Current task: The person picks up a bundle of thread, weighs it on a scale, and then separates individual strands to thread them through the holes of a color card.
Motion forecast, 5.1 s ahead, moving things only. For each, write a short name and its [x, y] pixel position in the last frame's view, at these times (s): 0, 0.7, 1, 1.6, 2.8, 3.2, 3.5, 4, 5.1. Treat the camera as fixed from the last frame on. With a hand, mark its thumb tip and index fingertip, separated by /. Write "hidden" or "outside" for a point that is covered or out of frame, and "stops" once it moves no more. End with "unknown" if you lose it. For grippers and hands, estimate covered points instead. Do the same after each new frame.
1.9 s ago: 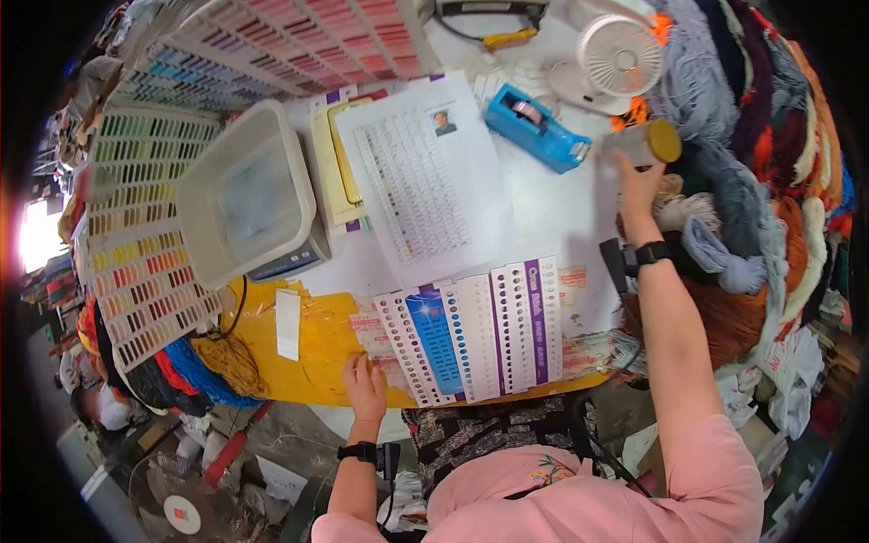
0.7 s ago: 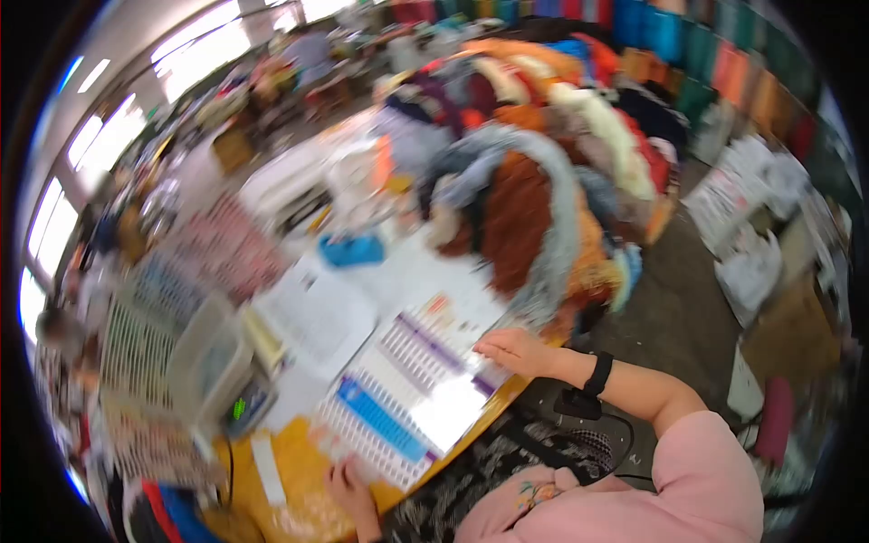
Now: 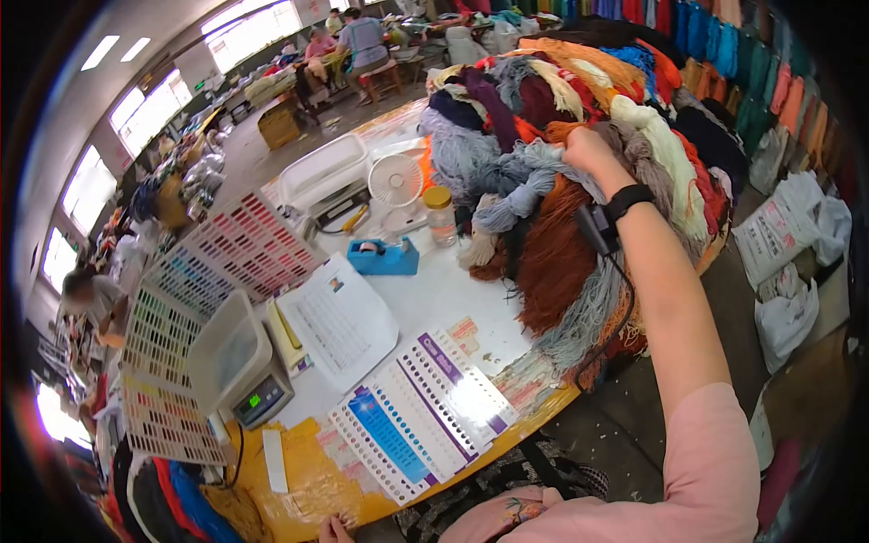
light grey thread bundle: [584, 152] [454, 323] outside outside outside outside hidden outside [279, 402]
left hand: [334, 519]/[330, 513] [369, 519]/[378, 507] outside outside outside unknown
right hand: [566, 150]/[572, 145] [491, 314]/[475, 329] outside outside outside outside outside [334, 513]/[320, 496] [358, 460]/[336, 443]

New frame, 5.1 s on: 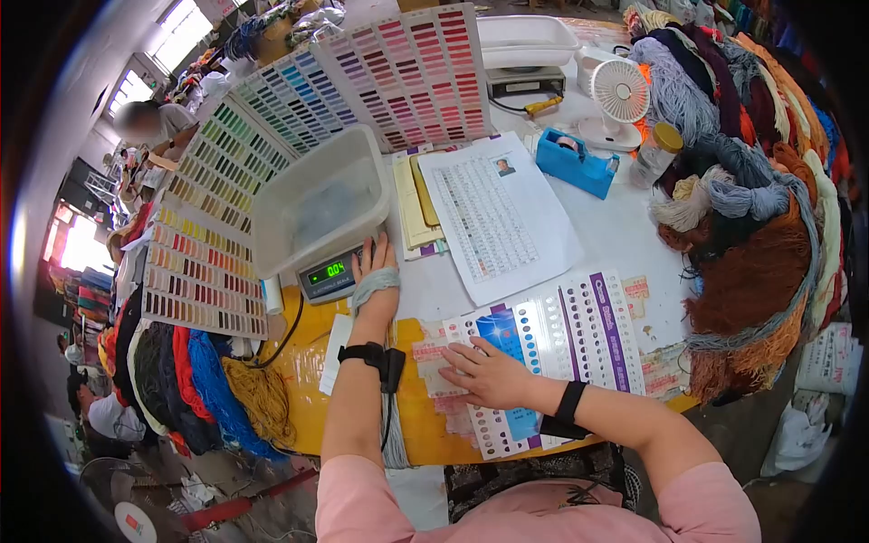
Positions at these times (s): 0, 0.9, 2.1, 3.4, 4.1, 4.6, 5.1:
light grey thread bundle: [376, 288] [432, 479] [440, 469] [411, 349] [434, 344] [424, 354] [381, 435]
white and purple punched thread card: [479, 414] [479, 414] [479, 414] [473, 392] [481, 401] [482, 403] [481, 410]
left hand: [393, 267]/[389, 245] [413, 456]/[447, 439] [453, 456]/[459, 449] [446, 336]/[444, 338] [460, 340]/[463, 333] [455, 360]/[451, 354] [369, 406]/[389, 394]
right hand: [466, 399]/[447, 370] [483, 436]/[480, 427] [473, 462]/[470, 466] [468, 334]/[471, 329] [465, 366]/[467, 340] [473, 354]/[471, 337] [464, 368]/[464, 347]

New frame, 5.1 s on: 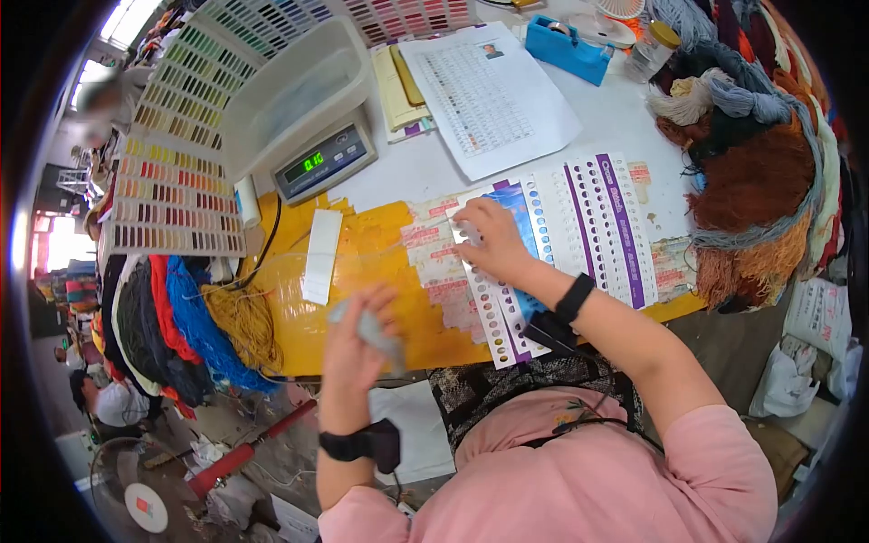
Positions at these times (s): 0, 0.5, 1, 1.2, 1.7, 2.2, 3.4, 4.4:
light grey thread bundle: [371, 330] [427, 330] [305, 379] [387, 295] [435, 224] [433, 224] [431, 322] [418, 342]
left hand: [355, 294]/[378, 280] [408, 299]/[447, 286] [252, 360]/[254, 347] [392, 253]/[401, 247] [472, 221]/[471, 227] [455, 210]/[458, 209] [407, 279]/[455, 265] [402, 300]/[420, 307]
right hand: [461, 246]/[460, 222] [447, 314]/[442, 320] [772, 139]/[770, 142] [555, 161]/[553, 164] [492, 219]/[496, 199] [481, 232]/[484, 212] [444, 310]/[441, 319] [522, 261]/[511, 264]

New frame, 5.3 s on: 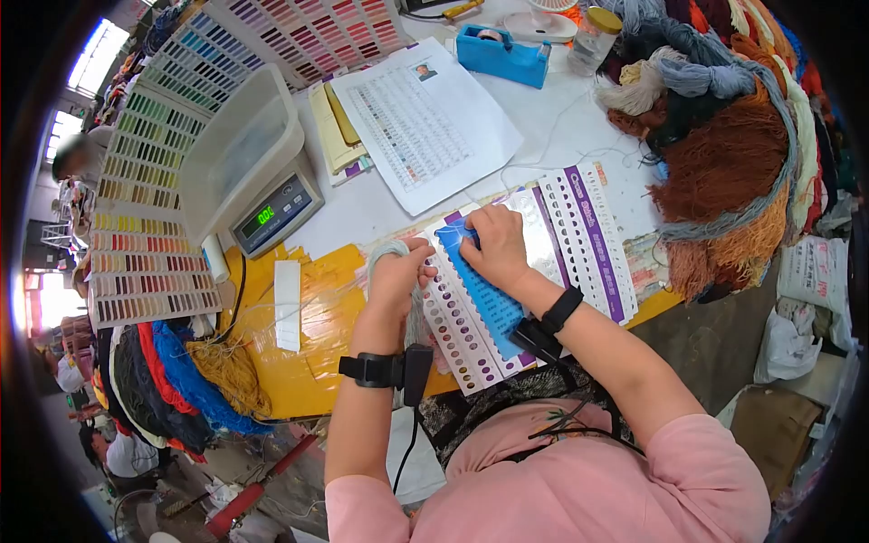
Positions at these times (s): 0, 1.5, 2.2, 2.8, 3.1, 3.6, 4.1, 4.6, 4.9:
light grey thread bundle: [394, 261] [393, 280] [391, 373] [423, 390] [430, 376] [436, 355] [346, 378] [468, 240] [445, 232]
blue punched thread card: [482, 296] [495, 286] [503, 293] stops
white and purple punched thread card: [532, 255] [532, 255] [532, 255] [532, 255] [532, 255] [532, 255] [532, 255] [530, 284] [515, 285]
left hand: [428, 245]/[431, 245] [418, 266]/[416, 259] [359, 340]/[383, 317] [402, 363]/[444, 334] [426, 353]/[448, 325] [450, 334]/[444, 319] [267, 359]/[268, 358] [503, 217]/[502, 218] [487, 224]/[483, 227]
right hand: [468, 240]/[474, 230] [448, 262]/[445, 240] [425, 368]/[420, 361] [444, 384]/[442, 384] [457, 358]/[453, 364] [467, 339]/[464, 343] [678, 160]/[669, 168] [530, 222]/[535, 214] [518, 228]/[520, 213]

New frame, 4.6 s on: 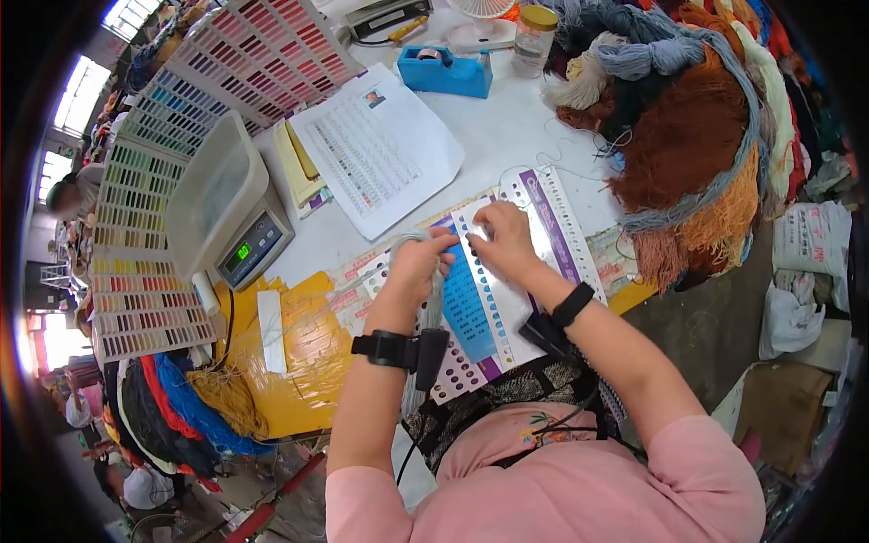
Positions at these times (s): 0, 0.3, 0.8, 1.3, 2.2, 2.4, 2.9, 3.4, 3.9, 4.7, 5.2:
light grey thread bundle: [418, 258] [398, 252] [403, 273] [355, 323] [379, 359] [379, 361] [312, 382] [430, 237] [417, 246] [419, 240] [433, 246]
white and purple punched thread card: [493, 292] [476, 294] [473, 300] [471, 299] [477, 310] stops
white and purple punched thread card: [531, 258] [531, 258] [531, 258] [531, 258] [531, 258] [531, 258] [531, 258] [510, 300] [493, 297] [495, 304] [502, 305]
left hand: [448, 232]/[450, 233] [436, 240]/[433, 244] [414, 238]/[416, 234] [305, 277]/[314, 281] [344, 323]/[386, 303] [354, 325]/[385, 303] [262, 336]/[266, 324] [466, 228]/[463, 231] [452, 233]/[448, 237] [442, 232]/[446, 236] [447, 248]/[451, 246]
right hand: [479, 233]/[483, 224] [466, 241]/[466, 225] [438, 261]/[435, 236] [439, 261]/[437, 232] [387, 333]/[385, 338] [390, 331]/[388, 338] [610, 96]/[597, 91] [477, 236]/[481, 225] [473, 232]/[476, 219] [452, 255]/[449, 228] [459, 240]/[453, 226]

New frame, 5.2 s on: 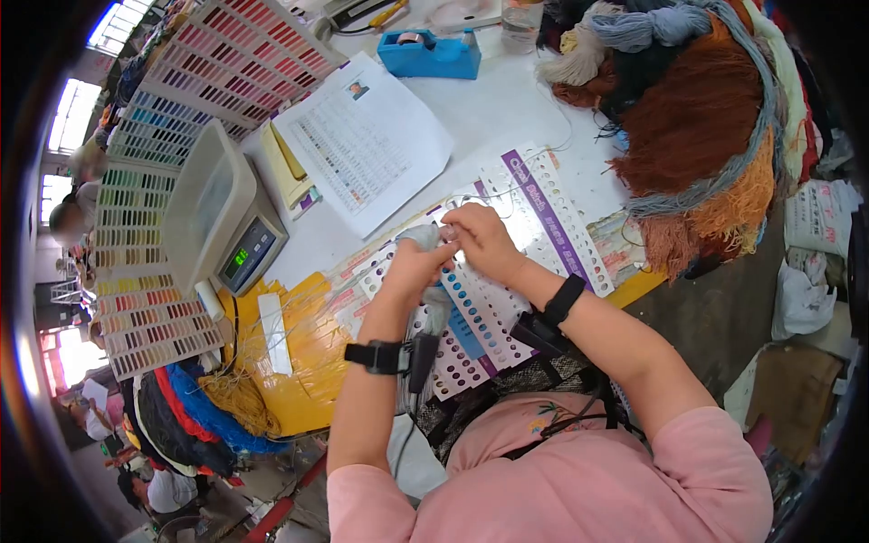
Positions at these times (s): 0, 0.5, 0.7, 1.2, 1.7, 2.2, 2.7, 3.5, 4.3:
light grey thread bundle: [424, 244] [326, 371] [367, 352] [380, 363] [355, 360] [411, 242] [410, 289] [346, 432] [386, 255]
white and purple punched thread card: [525, 242] [525, 242] [525, 242] [525, 242] [525, 242] [512, 284] [507, 284] [508, 278] [517, 297]
left hand: [438, 246]/[443, 243] [290, 335]/[308, 319] [331, 316]/[367, 297] [351, 330]/[387, 313] [316, 301]/[326, 292] [446, 225]/[446, 225] [402, 220]/[413, 212] [340, 413]/[350, 405] [426, 239]/[420, 235]
right hand: [451, 236]/[444, 222] [442, 256]/[434, 227] [408, 304]/[413, 303] [399, 331]/[397, 336] [554, 103]/[550, 107] [465, 236]/[462, 213] [468, 227]/[463, 218] [445, 235]/[446, 197] [456, 262]/[453, 211]

